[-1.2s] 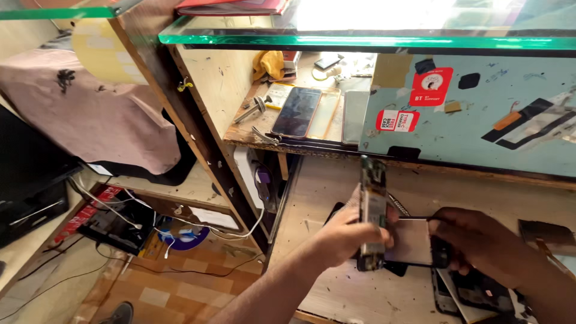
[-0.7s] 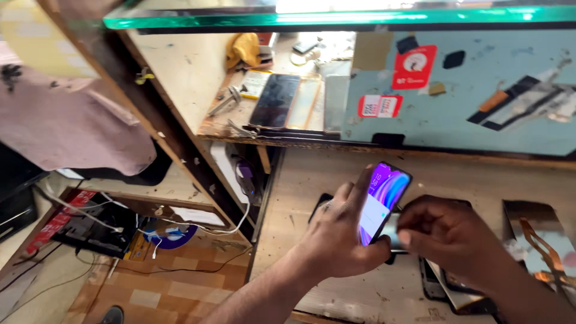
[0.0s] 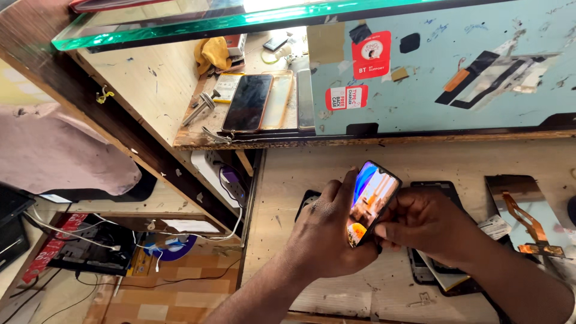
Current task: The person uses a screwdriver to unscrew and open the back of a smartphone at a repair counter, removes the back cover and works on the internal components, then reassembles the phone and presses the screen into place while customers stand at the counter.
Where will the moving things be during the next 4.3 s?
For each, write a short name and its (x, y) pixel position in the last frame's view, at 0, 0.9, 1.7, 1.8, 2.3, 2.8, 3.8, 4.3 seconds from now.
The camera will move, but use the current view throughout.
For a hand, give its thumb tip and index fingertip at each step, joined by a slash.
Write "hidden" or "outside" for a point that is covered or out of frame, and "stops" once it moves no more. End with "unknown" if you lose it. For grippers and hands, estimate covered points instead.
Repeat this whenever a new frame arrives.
smartphone with back cover removed: (371, 204) (369, 204) (369, 202) (367, 201) (337, 205) (338, 193) (371, 224) (376, 230)
left hand: (369, 246)/(352, 165) (369, 245)/(352, 168) (369, 242)/(349, 169) (368, 240)/(350, 169) (344, 213)/(364, 187) (350, 201)/(355, 166) (361, 221)/(350, 204) (366, 222)/(354, 208)
right hand: (383, 231)/(376, 223) (380, 229)/(376, 225) (379, 229)/(376, 223) (376, 227)/(374, 219) (351, 269)/(368, 204) (352, 253)/(355, 193) (387, 215)/(377, 213) (381, 218)/(375, 216)

